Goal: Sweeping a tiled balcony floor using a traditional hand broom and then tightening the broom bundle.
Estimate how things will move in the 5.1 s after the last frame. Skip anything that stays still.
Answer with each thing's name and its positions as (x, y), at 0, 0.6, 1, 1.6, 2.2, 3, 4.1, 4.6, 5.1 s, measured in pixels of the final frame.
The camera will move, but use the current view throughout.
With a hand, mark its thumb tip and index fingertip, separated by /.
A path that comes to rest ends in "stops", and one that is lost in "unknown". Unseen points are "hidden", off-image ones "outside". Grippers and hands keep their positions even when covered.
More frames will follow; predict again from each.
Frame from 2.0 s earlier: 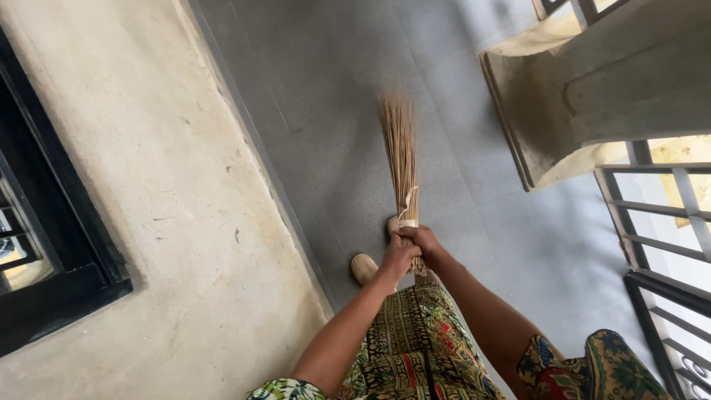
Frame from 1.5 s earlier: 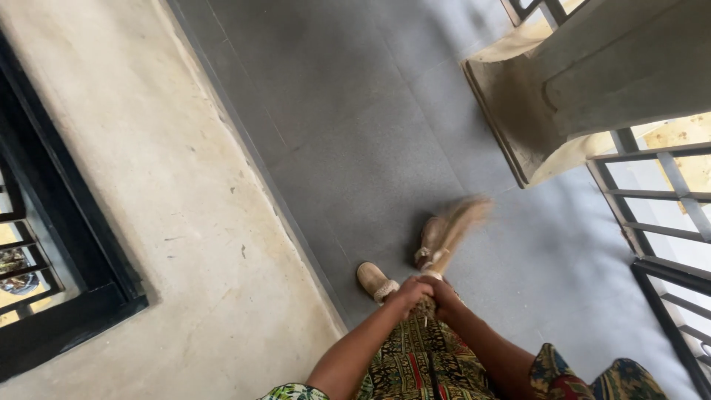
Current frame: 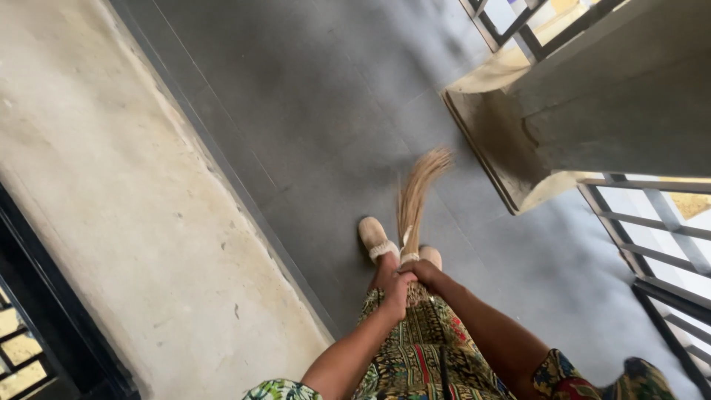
straw hand broom: (411, 217) (419, 197) (381, 165) (420, 128) (454, 119) (429, 98) (367, 184) (399, 188) (372, 197)
left hand: (414, 274)/(413, 267) (402, 252)/(403, 243) (406, 227)/(399, 215) (436, 197)/(425, 180) (449, 172)/(441, 161) (441, 151)/(434, 145) (383, 240)/(378, 238) (403, 251)/(398, 239) (397, 266)/(378, 250)
right hand: (400, 266)/(398, 271) (391, 238)/(384, 241) (388, 218)/(388, 216) (421, 186)/(421, 180) (439, 160)/(442, 158) (427, 142)/(426, 143) (368, 234)/(369, 230) (390, 236)/(392, 235) (380, 255)/(382, 248)

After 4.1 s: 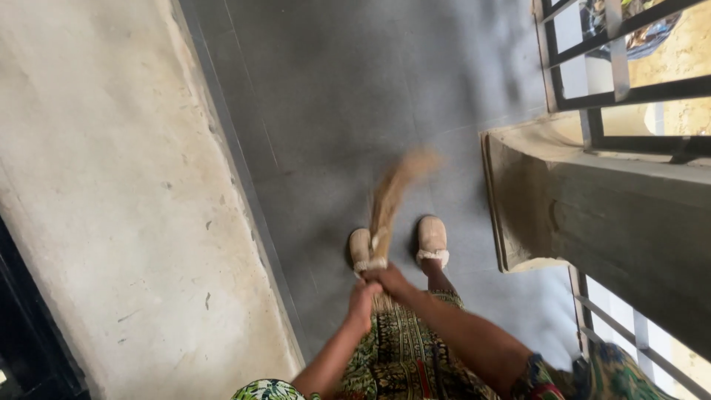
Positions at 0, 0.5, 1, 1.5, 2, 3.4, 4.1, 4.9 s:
straw hand broom: (384, 214) (420, 234) (387, 236) (337, 190) (361, 227) (379, 218) (331, 194) (306, 144)
left hand: (379, 287)/(374, 278) (397, 309)/(396, 289) (387, 330)/(369, 296) (370, 274)/(363, 257) (376, 299)/(368, 286) (434, 261)/(432, 256) (385, 236)/(387, 233) (348, 201)/(341, 194)
right hand: (365, 272)/(367, 266) (389, 285)/(391, 282) (371, 307)/(376, 296) (348, 256)/(355, 245) (360, 282)/(366, 279) (411, 259)/(412, 256) (363, 237)/(367, 215) (332, 194)/(340, 170)

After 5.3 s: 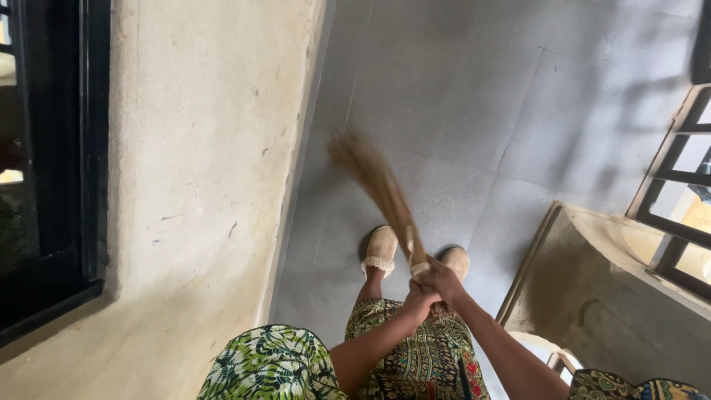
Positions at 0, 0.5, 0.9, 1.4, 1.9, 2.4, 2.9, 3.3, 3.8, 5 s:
straw hand broom: (398, 217) (410, 238) (482, 210) (458, 271) (438, 241) (476, 192) (458, 242) (523, 243) (556, 356) outside
left hand: (441, 287)/(422, 275) (464, 328)/(437, 301) (486, 306)/(470, 276) (487, 360)/(485, 354) (480, 332)/(458, 309) (480, 274)/(469, 256) (476, 332)/(470, 308) (517, 396)/(470, 318) outside outside
right hand: (413, 279)/(423, 255) (436, 305)/(443, 276) (472, 278)/(486, 255) (469, 338)/(474, 321) (451, 312)/(458, 283) (464, 252)/(477, 230) (458, 311)/(468, 292) (508, 313)/(487, 300) outside outside

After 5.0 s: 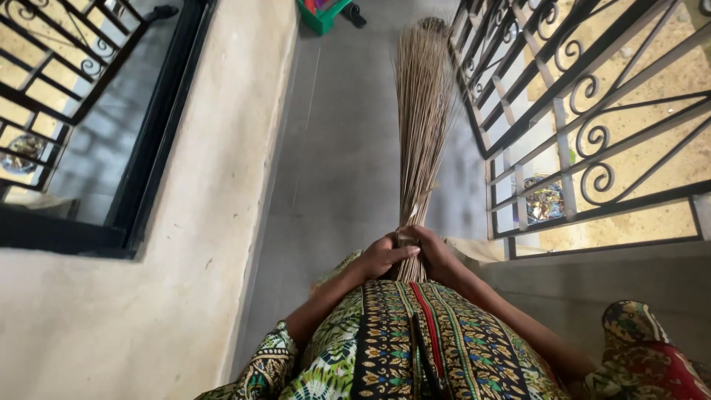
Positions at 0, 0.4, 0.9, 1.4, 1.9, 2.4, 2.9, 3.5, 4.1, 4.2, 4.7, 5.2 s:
straw hand broom: (419, 156) (411, 162) (403, 143) (414, 166) (430, 188) (445, 233) (443, 209) (446, 202) (446, 185) (455, 197) (447, 187) (444, 191)
left hand: (415, 249)/(415, 245) (410, 239)/(412, 238) (387, 203)/(391, 208) (398, 211)/(399, 220) (422, 216)/(414, 226) (427, 260)/(421, 262) (420, 243)/(419, 242) (431, 232)/(431, 233) (436, 217)/(435, 218) (436, 226)/(435, 227) stops
right hand: (410, 229)/(397, 234) (408, 222)/(395, 226) (387, 189)/(376, 196) (399, 198)/(389, 201) (415, 211)/(407, 216) (426, 239)/(421, 241) (420, 228)/(421, 231) (430, 221)/(431, 223) (432, 205)/(437, 203) (435, 212)/(438, 213) (434, 211)/(442, 208) (433, 216)/(443, 214)

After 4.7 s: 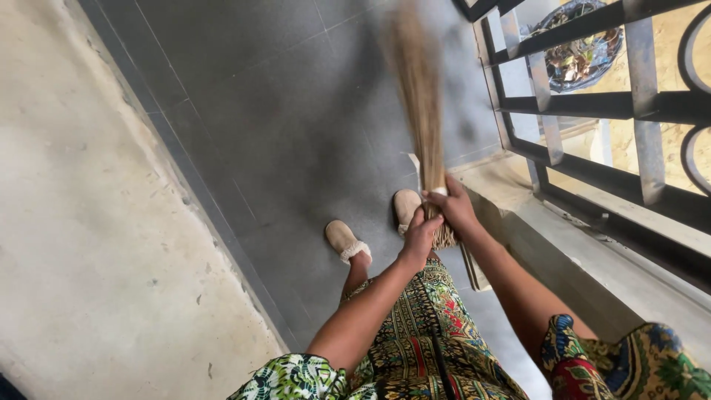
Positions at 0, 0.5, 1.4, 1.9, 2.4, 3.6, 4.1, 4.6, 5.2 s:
straw hand broom: (425, 124) (424, 132) (455, 147) (456, 157) (450, 180) (462, 217) (478, 234) (476, 240) (452, 229)
left hand: (440, 215)/(439, 202) (440, 221)/(439, 207) (468, 231)/(462, 223) (473, 245)/(457, 239) (478, 279)/(453, 263) (450, 327)/(443, 297) (441, 326)/(435, 285) (435, 326)/(425, 287) (413, 328)/(405, 288)
right hand: (423, 194)/(434, 170) (426, 203)/(441, 176) (456, 208)/(466, 178) (461, 221)/(471, 183) (455, 248)/(471, 214) (439, 282)/(461, 251) (443, 286)/(471, 262) (439, 288)/(469, 265) (416, 295)/(444, 262)

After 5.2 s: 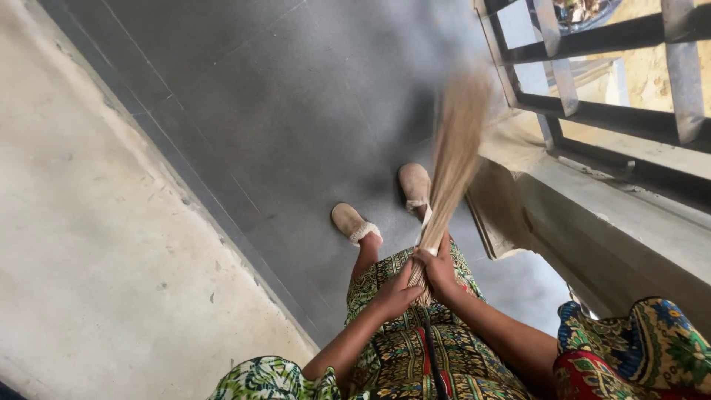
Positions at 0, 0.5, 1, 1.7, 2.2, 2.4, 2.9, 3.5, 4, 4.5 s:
straw hand broom: (448, 187) (429, 148) (429, 126) (405, 183) (388, 140) (385, 142) (391, 99) (355, 207) (336, 176) (312, 210)
left hand: (420, 287)/(408, 250) (433, 255)/(414, 220) (452, 231)/(430, 207) (419, 268)/(421, 269) (396, 241)/(390, 223) (400, 214)/(401, 212) (408, 171)/(403, 170) (369, 289)/(370, 275) (362, 271)/(347, 249) (385, 281)/(384, 260)
right hand: (418, 253)/(444, 220) (422, 225)/(439, 191) (436, 196)/(449, 161) (398, 246)/(414, 215) (380, 213)/(402, 182) (384, 196)/(395, 160) (390, 150)/(399, 125) (349, 264)/(367, 244) (340, 244)/(352, 216) (352, 257)/(355, 214)

